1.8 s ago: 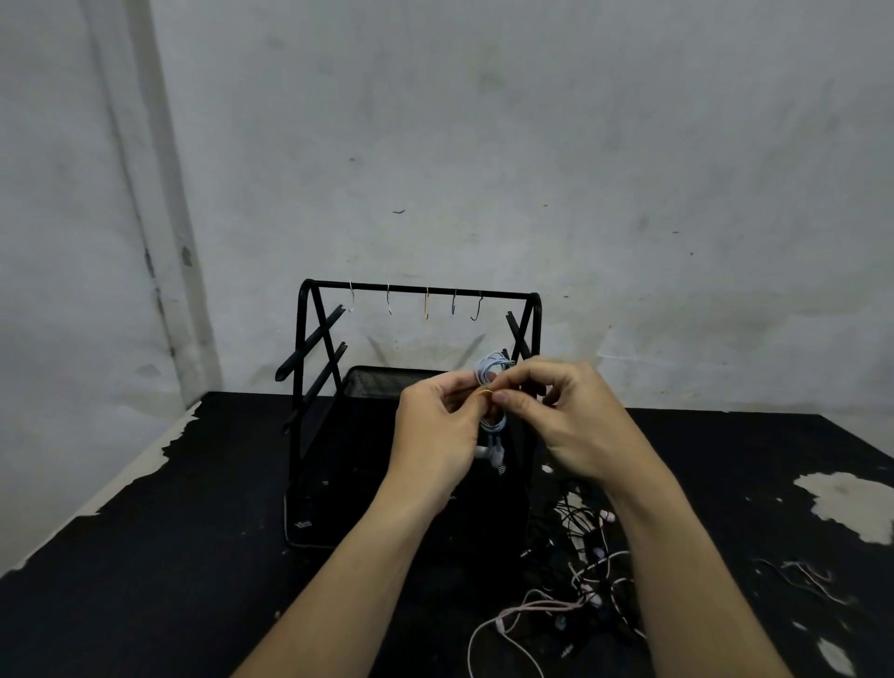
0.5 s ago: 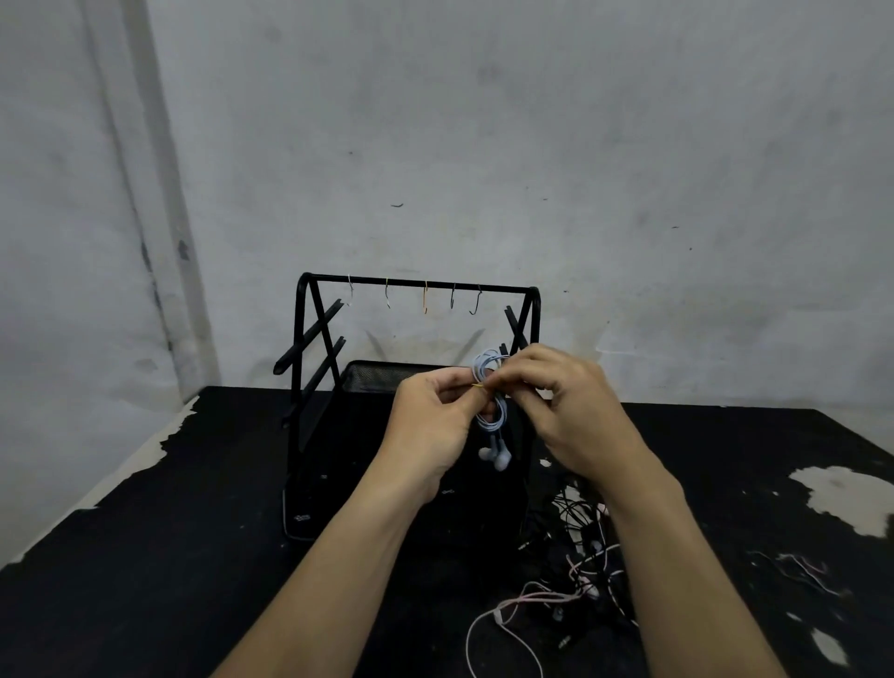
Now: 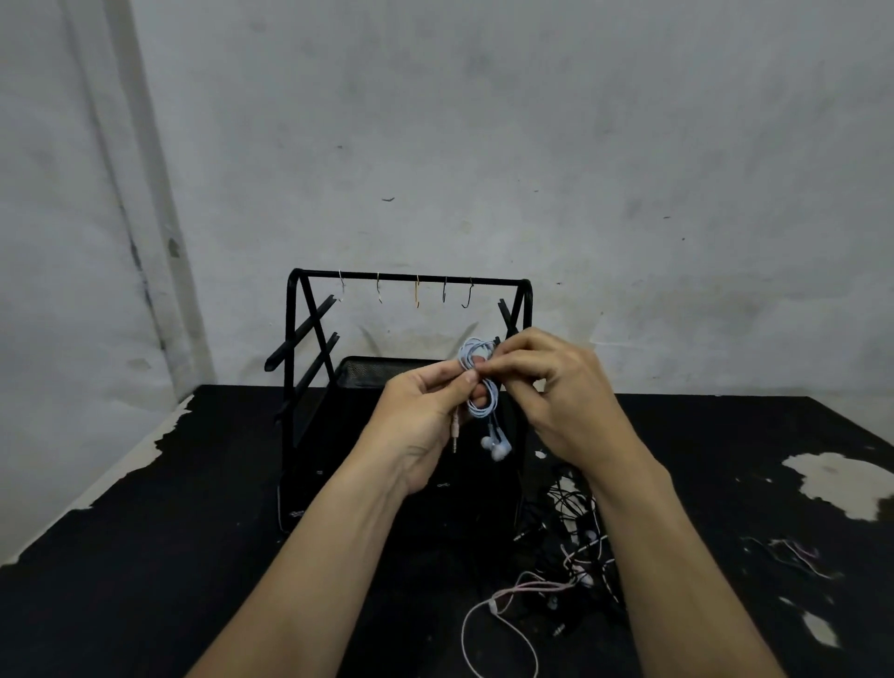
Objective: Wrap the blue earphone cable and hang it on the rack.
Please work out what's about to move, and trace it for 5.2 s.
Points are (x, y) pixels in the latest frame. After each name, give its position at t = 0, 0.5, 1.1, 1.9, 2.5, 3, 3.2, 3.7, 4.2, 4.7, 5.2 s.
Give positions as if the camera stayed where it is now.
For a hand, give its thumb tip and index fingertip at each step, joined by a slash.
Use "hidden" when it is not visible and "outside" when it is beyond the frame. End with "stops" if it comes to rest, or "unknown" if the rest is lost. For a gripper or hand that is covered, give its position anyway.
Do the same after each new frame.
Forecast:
blue earphones: (479, 382) (469, 364) (476, 367) (488, 379) (491, 378) (492, 371) (493, 370) (506, 379) (493, 363) (484, 373) (478, 364)
left hand: (478, 378)/(487, 366) (465, 355)/(475, 343) (475, 362)/(481, 349) (491, 377)/(497, 362) (490, 370)/(467, 350) (491, 367)/(482, 352) (493, 364)/(483, 354) (502, 377)/(499, 377) (480, 378)/(488, 366) (480, 373)/(482, 357) (474, 365)/(474, 350)
right hand: (499, 367)/(476, 364) (485, 369)/(486, 350) (486, 359)/(486, 366) (476, 361)/(482, 346) (481, 360)/(486, 340) (485, 352)/(492, 346) (484, 351)/(483, 343) (488, 347)/(497, 356) (470, 380)/(470, 370) (490, 370)/(469, 348) (487, 356)/(494, 354)

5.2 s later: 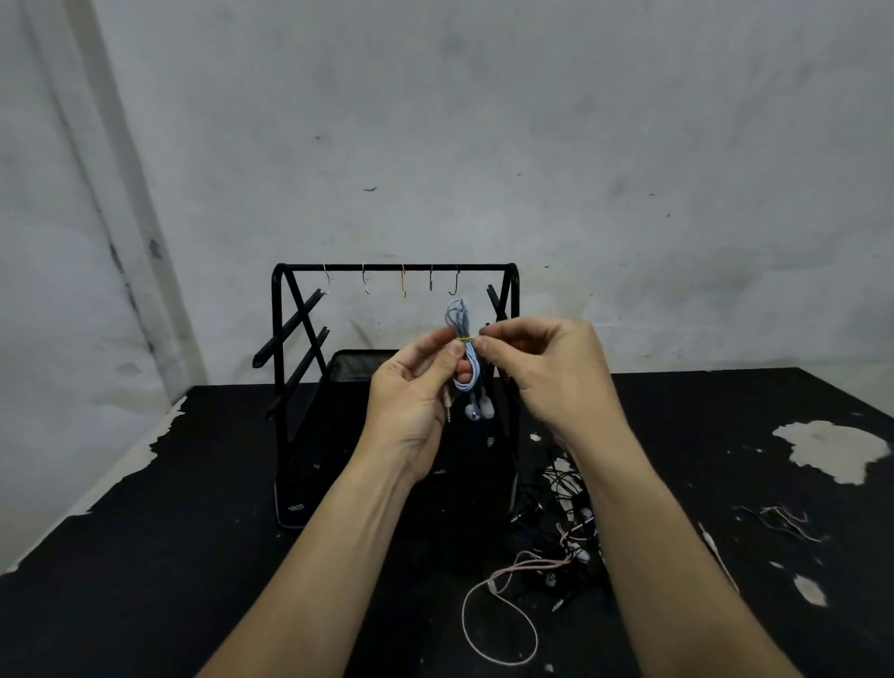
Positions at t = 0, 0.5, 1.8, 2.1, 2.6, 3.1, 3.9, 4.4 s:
blue earphones: (465, 350) (476, 332) (493, 344) (495, 326) (481, 349) (483, 336) (455, 369) (427, 347)
left hand: (462, 351)/(461, 336) (459, 343)/(462, 329) (479, 346)/(475, 338) (465, 341)/(462, 328) (463, 351)/(469, 340) (464, 355)/(470, 347) (447, 342)/(452, 342) (416, 331)/(425, 329)
right hand: (474, 341)/(480, 339) (466, 335)/(452, 341) (475, 332)/(473, 335) (457, 337)/(454, 332) (465, 346)/(456, 349) (482, 322)/(478, 329) (453, 354)/(450, 361) (427, 330)/(423, 331)

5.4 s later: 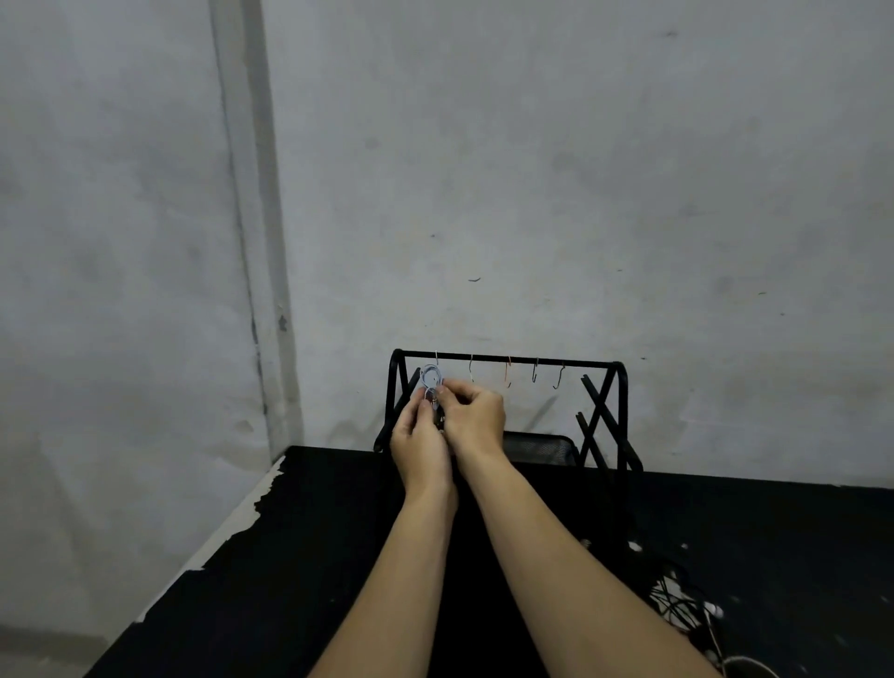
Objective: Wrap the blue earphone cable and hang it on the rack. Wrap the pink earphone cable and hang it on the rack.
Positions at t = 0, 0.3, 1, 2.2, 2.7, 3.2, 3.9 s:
blue earphones: (433, 391) (435, 397) (463, 415) stops
pink earphones: (740, 663) (740, 663) (740, 663) (621, 578) (631, 484) (593, 396) (588, 508)
left hand: (429, 403)/(431, 388) (428, 402)/(432, 390) (446, 444)/(452, 438) (600, 503)/(625, 518) (591, 484)/(596, 486) (510, 404)/(500, 375) (495, 452)/(538, 463)
right hand: (438, 389)/(434, 387) (444, 398)/(437, 398) (489, 450)/(470, 441) (613, 539)/(593, 536) (664, 405)/(656, 399) (685, 406)/(681, 405) (715, 387)/(710, 394)

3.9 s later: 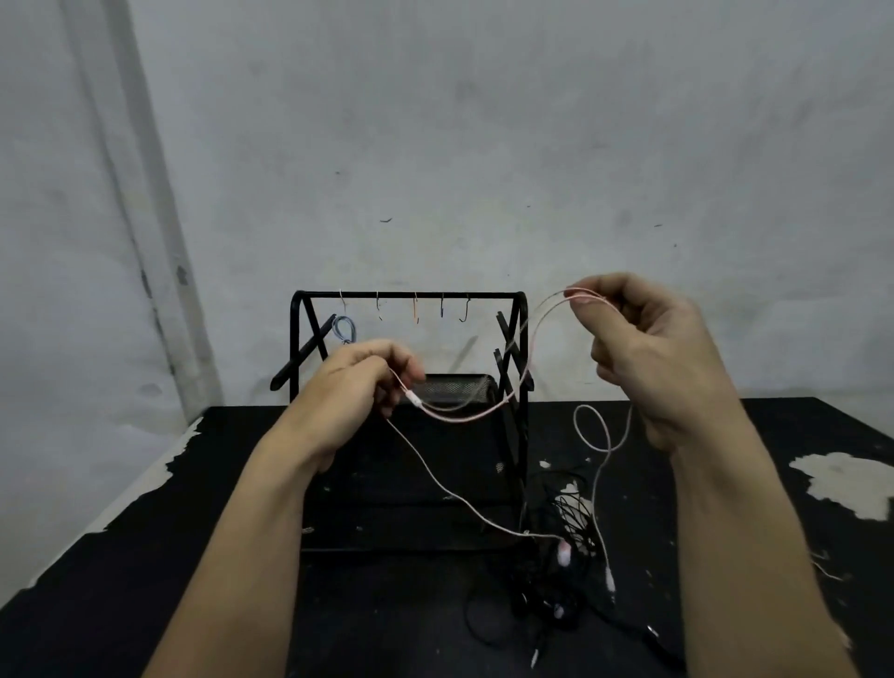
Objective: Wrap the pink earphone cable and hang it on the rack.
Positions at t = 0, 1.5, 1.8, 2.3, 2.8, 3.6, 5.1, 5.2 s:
pink earphones: (468, 417) (471, 270) (436, 248) (442, 419) (466, 479) (418, 511) (430, 485) (429, 486)
left hand: (385, 375)/(423, 380) (361, 315)/(369, 274) (317, 297)/(295, 235) (366, 343)/(382, 323) (474, 363)/(482, 383) (381, 363)/(392, 318) (459, 387)/(477, 382) (462, 355)/(463, 387)
right hand: (575, 292)/(569, 297) (680, 249)/(619, 228) (674, 256)/(630, 224) (592, 297)/(559, 299) (496, 350)/(496, 383) (534, 341)/(534, 368) (502, 349)/(495, 367) (493, 352)/(487, 372)

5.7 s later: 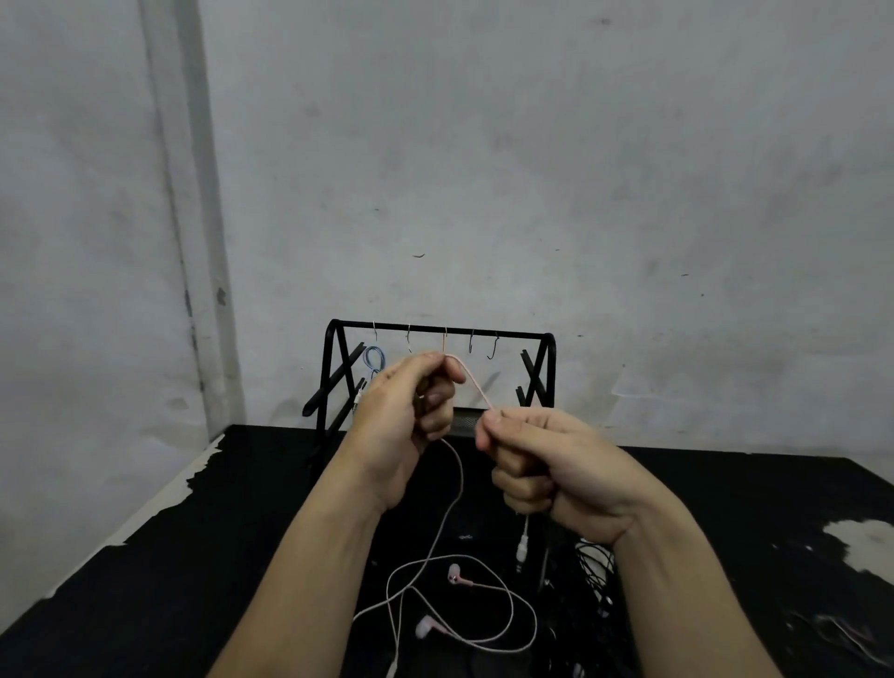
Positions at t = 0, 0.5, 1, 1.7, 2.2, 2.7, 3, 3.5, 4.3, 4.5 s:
pink earphones: (450, 517) (456, 536) (478, 545) (564, 509) (455, 572) (478, 574) (469, 589) (554, 511) (475, 556) (478, 571)
left hand: (438, 355)/(460, 384) (446, 357)/(455, 378) (496, 414)/(505, 440) (573, 526)/(558, 570) (471, 363)/(487, 403) (493, 371)/(506, 401) (524, 432)/(523, 463) (566, 535)/(557, 572) (499, 395)/(496, 424) (517, 432)/(527, 464)
right hand: (480, 417)/(485, 448) (457, 436)/(424, 476) (528, 363)/(502, 399) (563, 353)/(523, 365) (496, 400)/(462, 461) (460, 449)/(455, 527) (534, 368)/(534, 416) (543, 371)/(506, 401) (465, 442)/(465, 509) (505, 380)/(500, 434)

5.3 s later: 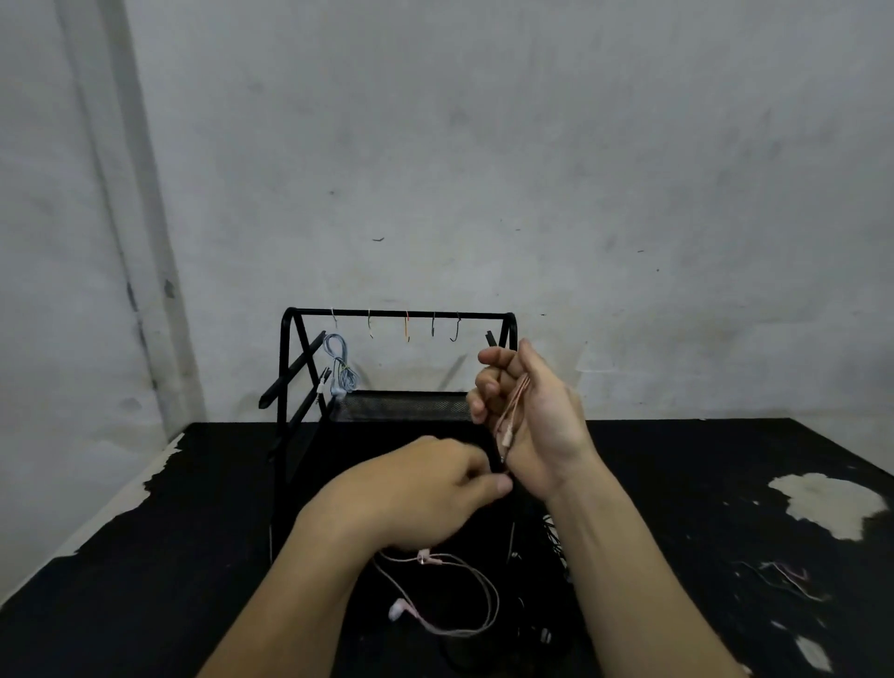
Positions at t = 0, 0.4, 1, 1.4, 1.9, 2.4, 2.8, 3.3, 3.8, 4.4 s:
pink earphones: (508, 426) (507, 418) (492, 419) (457, 453) (445, 466) (522, 431) (509, 435) (466, 449) (498, 445) (519, 410)
left hand: (514, 475)/(487, 502) (515, 446)/(497, 459) (502, 490)/(497, 499) (467, 421)/(455, 415) (461, 379)/(462, 386) (533, 474)/(534, 510) (500, 482)/(484, 527) (466, 397)/(455, 418) (493, 439)/(509, 453) (505, 476)/(499, 491)
right hand: (519, 338)/(480, 362) (505, 340)/(468, 366) (487, 354)/(451, 381) (435, 385)/(411, 440) (437, 413)/(458, 476) (533, 323)/(520, 351) (501, 344)/(474, 380) (455, 377)/(427, 497) (489, 342)/(482, 391) (527, 336)/(491, 350)

